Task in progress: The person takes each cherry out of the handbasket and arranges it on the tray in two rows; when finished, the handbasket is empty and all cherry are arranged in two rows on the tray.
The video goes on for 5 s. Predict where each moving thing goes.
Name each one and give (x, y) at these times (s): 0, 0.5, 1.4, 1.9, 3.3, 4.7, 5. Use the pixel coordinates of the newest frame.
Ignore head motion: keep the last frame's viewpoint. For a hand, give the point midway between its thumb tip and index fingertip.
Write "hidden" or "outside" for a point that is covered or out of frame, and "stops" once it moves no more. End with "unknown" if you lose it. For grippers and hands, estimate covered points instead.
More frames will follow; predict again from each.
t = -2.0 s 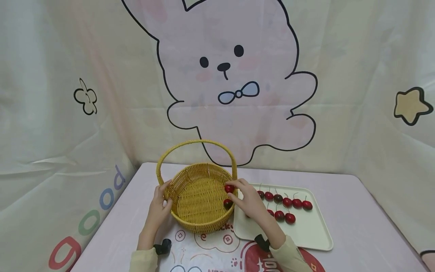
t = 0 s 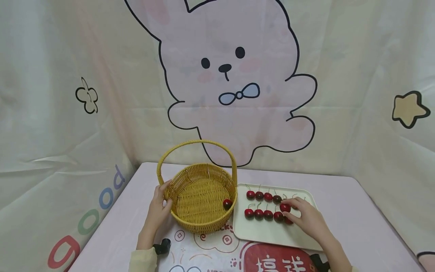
red cherry: (285, 207) (295, 211) (301, 220) (300, 220) (299, 220) hidden (300, 221)
right hand: (287, 209) (297, 213) (303, 222) (302, 223) (303, 221) (276, 208) (256, 204)

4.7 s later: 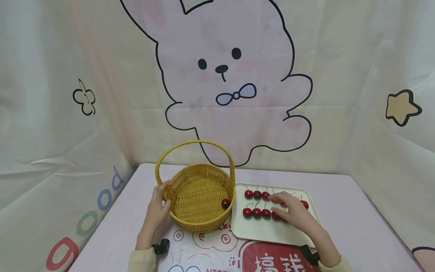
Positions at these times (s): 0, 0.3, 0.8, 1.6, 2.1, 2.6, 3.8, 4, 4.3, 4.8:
dark red cherry: (226, 203) (226, 203) (226, 203) hidden hidden hidden (217, 198) (217, 197) (216, 198) (217, 201)
right hand: (273, 206) (254, 203) (228, 200) (217, 201) (217, 205) (222, 204) (216, 203) stops

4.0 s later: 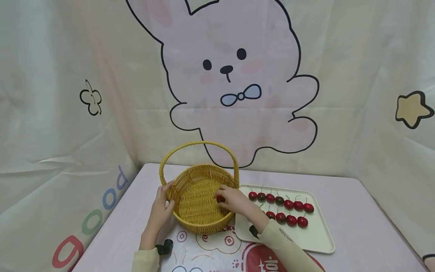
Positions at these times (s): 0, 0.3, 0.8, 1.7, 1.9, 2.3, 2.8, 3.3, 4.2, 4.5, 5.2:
dark red cherry: (220, 199) (220, 199) (221, 203) (238, 200) (246, 200) (260, 203) (280, 205) (297, 209) (314, 218) (316, 220) (313, 222)
right hand: (219, 203) (218, 203) (219, 206) (239, 203) (246, 203) (260, 206) (281, 209) (298, 211) (315, 221) (317, 224) (315, 225)

